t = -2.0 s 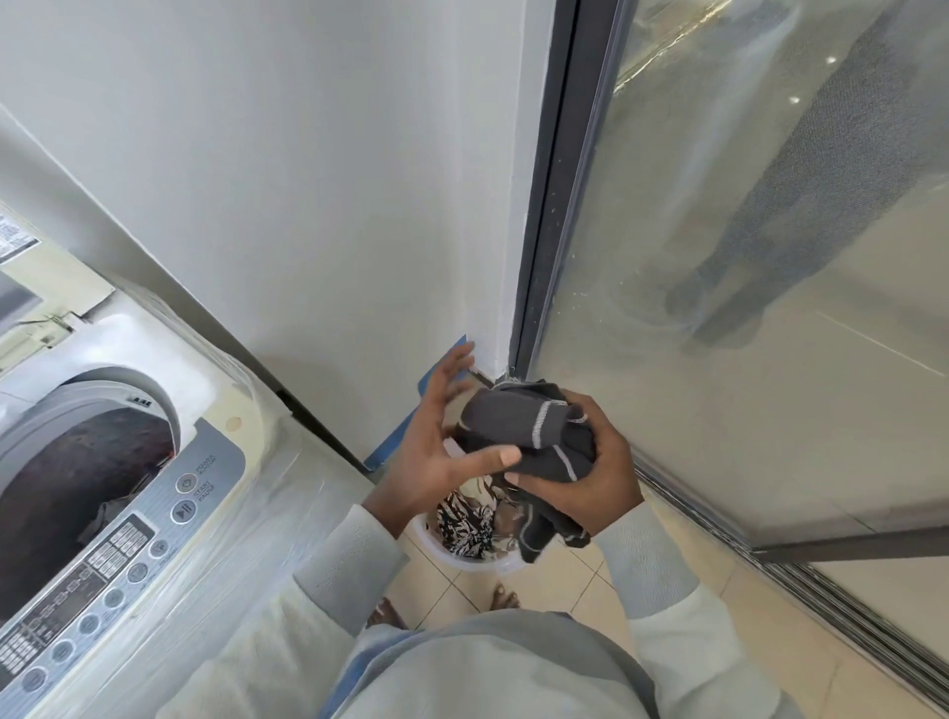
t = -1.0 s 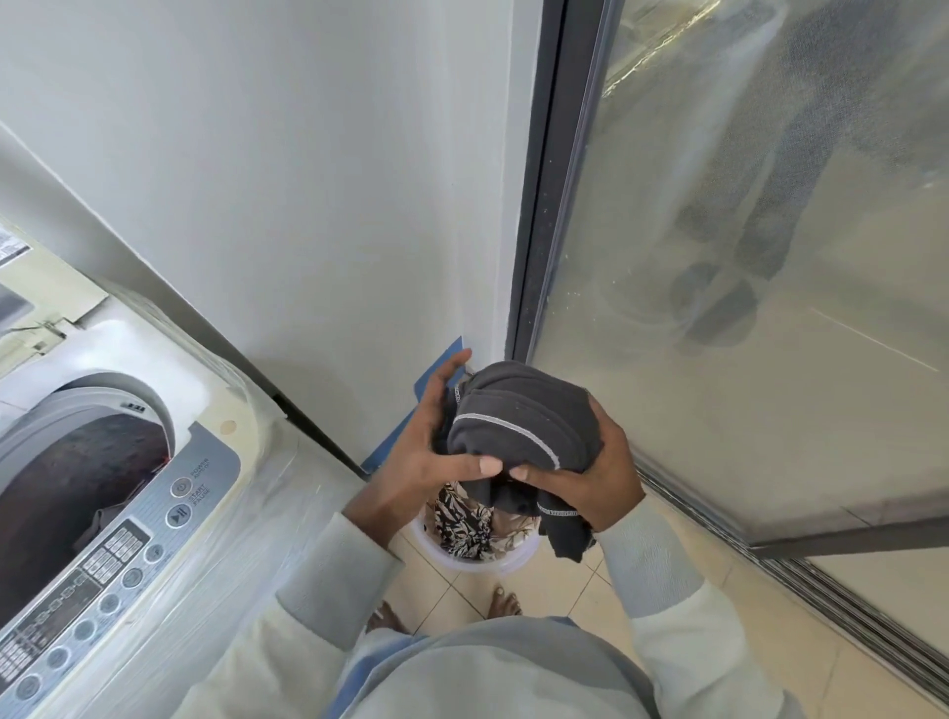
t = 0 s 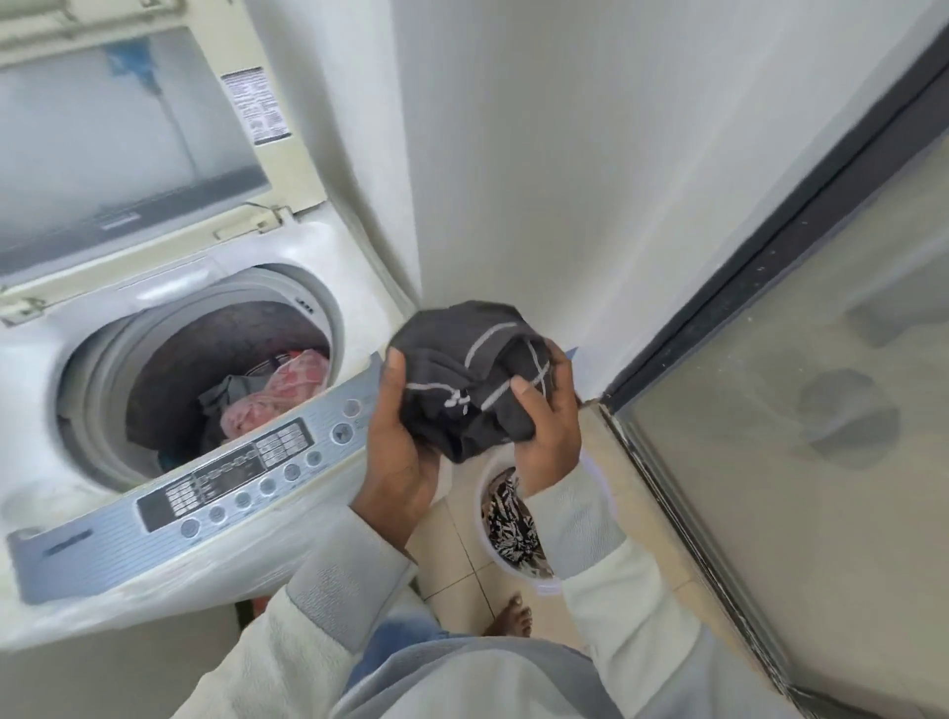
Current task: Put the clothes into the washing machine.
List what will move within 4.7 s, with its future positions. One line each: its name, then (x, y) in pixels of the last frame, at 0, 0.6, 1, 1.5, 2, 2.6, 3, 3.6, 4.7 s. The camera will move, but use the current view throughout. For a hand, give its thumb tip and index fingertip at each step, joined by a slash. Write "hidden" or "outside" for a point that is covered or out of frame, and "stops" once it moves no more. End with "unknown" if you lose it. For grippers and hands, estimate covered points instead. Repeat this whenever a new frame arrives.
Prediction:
dark gray garment with white stitching: (467, 378) (253, 358) (306, 384) (306, 384) hidden hidden hidden hidden hidden
black and white patterned garment: (513, 526) (513, 526) (513, 526) (513, 526) (513, 526) (513, 526) (512, 518) (571, 523) (663, 524)
left hand: (406, 348)/(460, 364) (120, 337)/(192, 351) (197, 348)/(228, 366) (467, 382)/(452, 346) (531, 537)/(526, 489) (517, 555)/(512, 535) (514, 537)/(512, 536) (583, 468)/(586, 480) (707, 483)/(665, 459)
right hand: (512, 378)/(526, 338) (254, 318)/(255, 315) (279, 326)/(295, 329) (472, 378)/(494, 342) (566, 546)/(587, 515) (564, 557)/(563, 549) (548, 559)/(556, 528) (593, 528)/(593, 519) (691, 528)/(721, 496)

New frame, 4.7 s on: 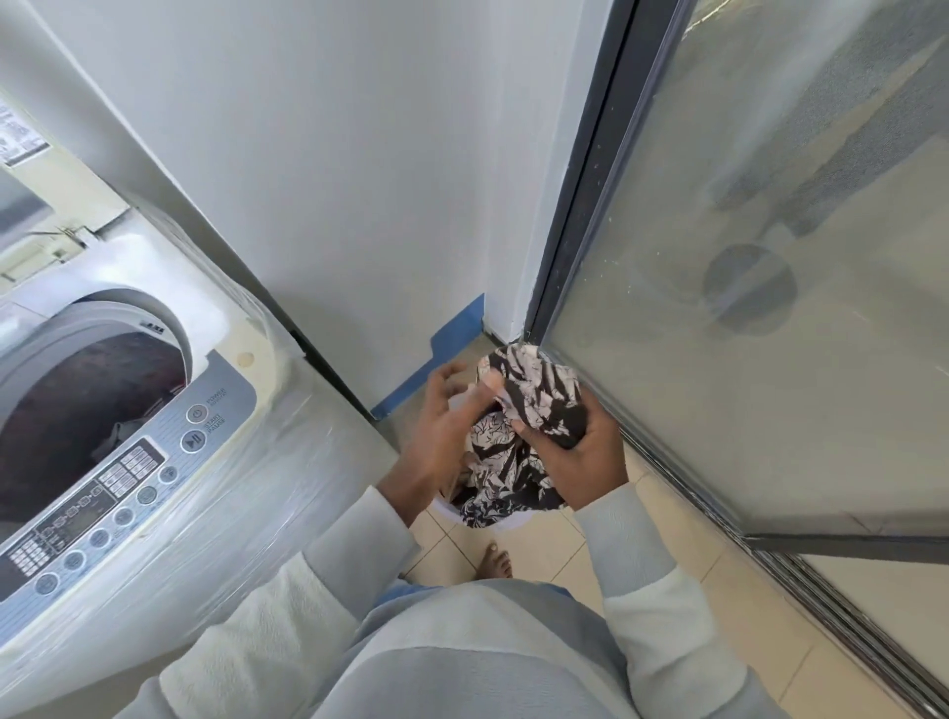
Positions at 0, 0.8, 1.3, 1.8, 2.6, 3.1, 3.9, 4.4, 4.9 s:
black and white patterned garment: (519, 427) (517, 438) (508, 414) (510, 392) (508, 416) (517, 396) (492, 411) (489, 360) (319, 330)
left hand: (504, 374)/(488, 366) (510, 407)/(486, 358) (475, 375)/(495, 364) (512, 449)/(515, 327) (515, 476)/(507, 323) (488, 407)/(471, 334) (455, 416)/(450, 363) (428, 369)/(436, 348) (201, 364)/(246, 340)
right hand: (509, 420)/(531, 382) (498, 426)/(517, 373) (504, 429)/(539, 335) (499, 418)/(511, 343) (492, 446)/(508, 357) (523, 440)/(550, 333) (486, 449)/(484, 356) (447, 415)/(498, 353) (236, 351)/(235, 254)

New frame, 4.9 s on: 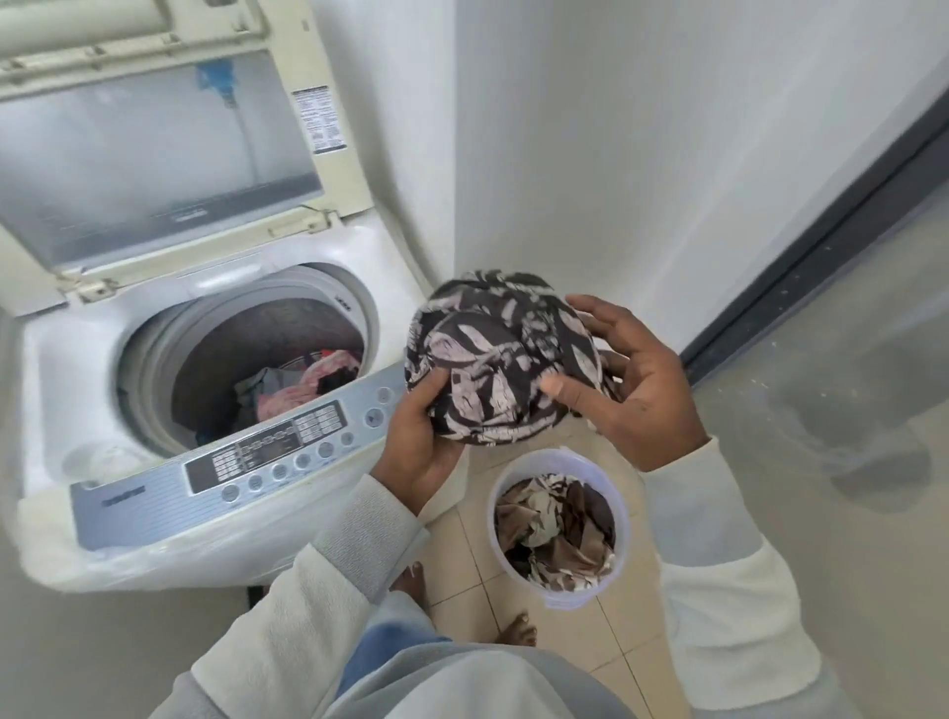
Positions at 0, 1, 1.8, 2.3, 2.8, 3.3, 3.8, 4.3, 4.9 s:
black and white patterned garment: (497, 359) (260, 373) stops
cream and brown leaf-print cloth: (552, 529) (552, 529) (552, 529) (552, 529) (598, 501) (626, 517) (660, 485) (733, 499) (761, 476)
left hand: (462, 369)/(479, 356) (146, 353)/(233, 371) (569, 515)/(547, 485) (564, 575)/(548, 537) (594, 568)/(566, 501) (594, 486)/(605, 475) (669, 446)/(637, 451) (681, 446)/(679, 423) (727, 443)/(719, 433)
right hand: (543, 380)/(566, 301) (298, 303)/(300, 324) (562, 523)/(585, 505) (567, 570)/(580, 539) (581, 531)/(583, 519) (674, 479)/(684, 460) (631, 498)/(662, 458) (687, 443)/(739, 368) (685, 479)/(763, 419)

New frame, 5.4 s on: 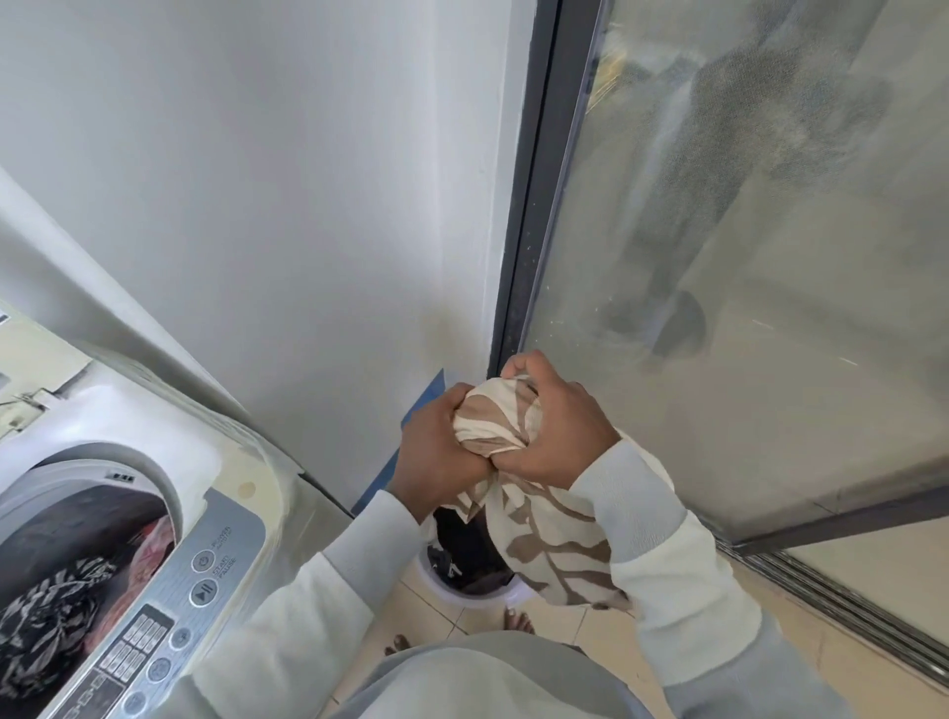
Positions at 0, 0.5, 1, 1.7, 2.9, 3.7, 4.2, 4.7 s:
cream and brown leaf-print cloth: (522, 474) (527, 474) (530, 461) (531, 440) (530, 436) (543, 403) (517, 387) (508, 367)
left hand: (503, 446)/(492, 408) (509, 441)/(538, 449) (520, 473)/(503, 401) (528, 473)/(487, 331) (509, 469)/(508, 332) (513, 416)/(511, 382) (523, 423)/(485, 365) (491, 382)/(503, 369)
right hand: (485, 449)/(500, 374) (509, 480)/(541, 394) (507, 456)/(516, 379) (523, 449)/(544, 386) (544, 471)/(566, 398) (537, 457)/(575, 351) (521, 426)/(526, 308) (505, 424)/(574, 317)

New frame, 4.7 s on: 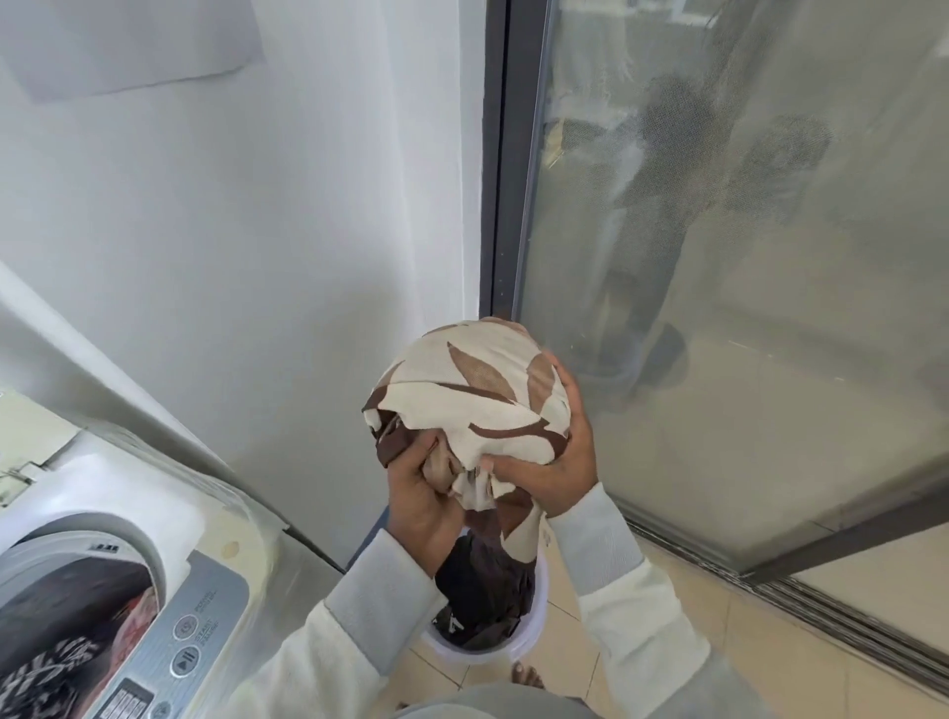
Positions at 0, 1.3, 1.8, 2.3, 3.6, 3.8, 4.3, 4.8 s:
cream and brown leaf-print cloth: (474, 408) (498, 417) (463, 387) (486, 389) outside outside (92, 650) (92, 650)
left hand: (455, 423)/(468, 410) (448, 399)/(419, 357) (428, 388)/(424, 379) (438, 385)/(420, 364) outside outside outside (229, 522)/(191, 512)
right hand: (469, 462)/(527, 357) (523, 428)/(531, 357) (521, 415)/(529, 350) (509, 399)/(530, 356) outside outside (8, 574)/(33, 611) (227, 497)/(239, 454)

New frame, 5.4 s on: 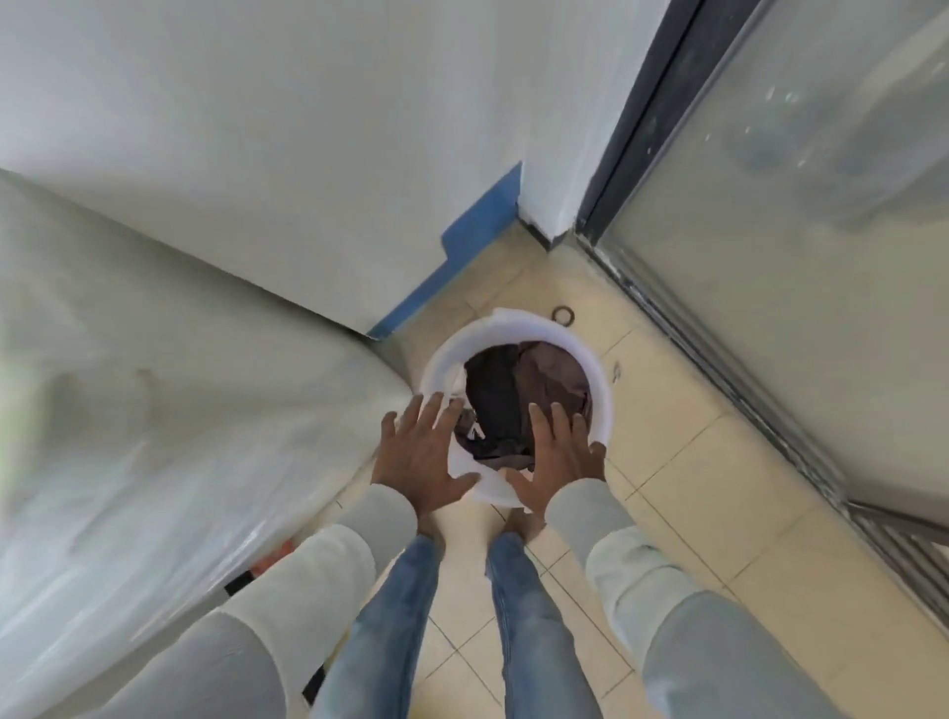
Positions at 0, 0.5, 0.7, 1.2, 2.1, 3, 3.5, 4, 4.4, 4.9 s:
plain dark brown garment: (553, 385) (553, 385) (552, 394) (544, 406) (515, 594) (594, 708) (553, 664) (561, 697) (581, 624) (562, 664)
left hand: (481, 468)/(457, 396) (523, 442)/(495, 427) (513, 455)/(494, 436) (542, 500)/(510, 405) (602, 540)/(605, 433) outside/(596, 550) unknown
right hand: (505, 462)/(536, 402) (550, 426)/(557, 397) (541, 429)/(540, 430) (534, 457)/(522, 456) unknown

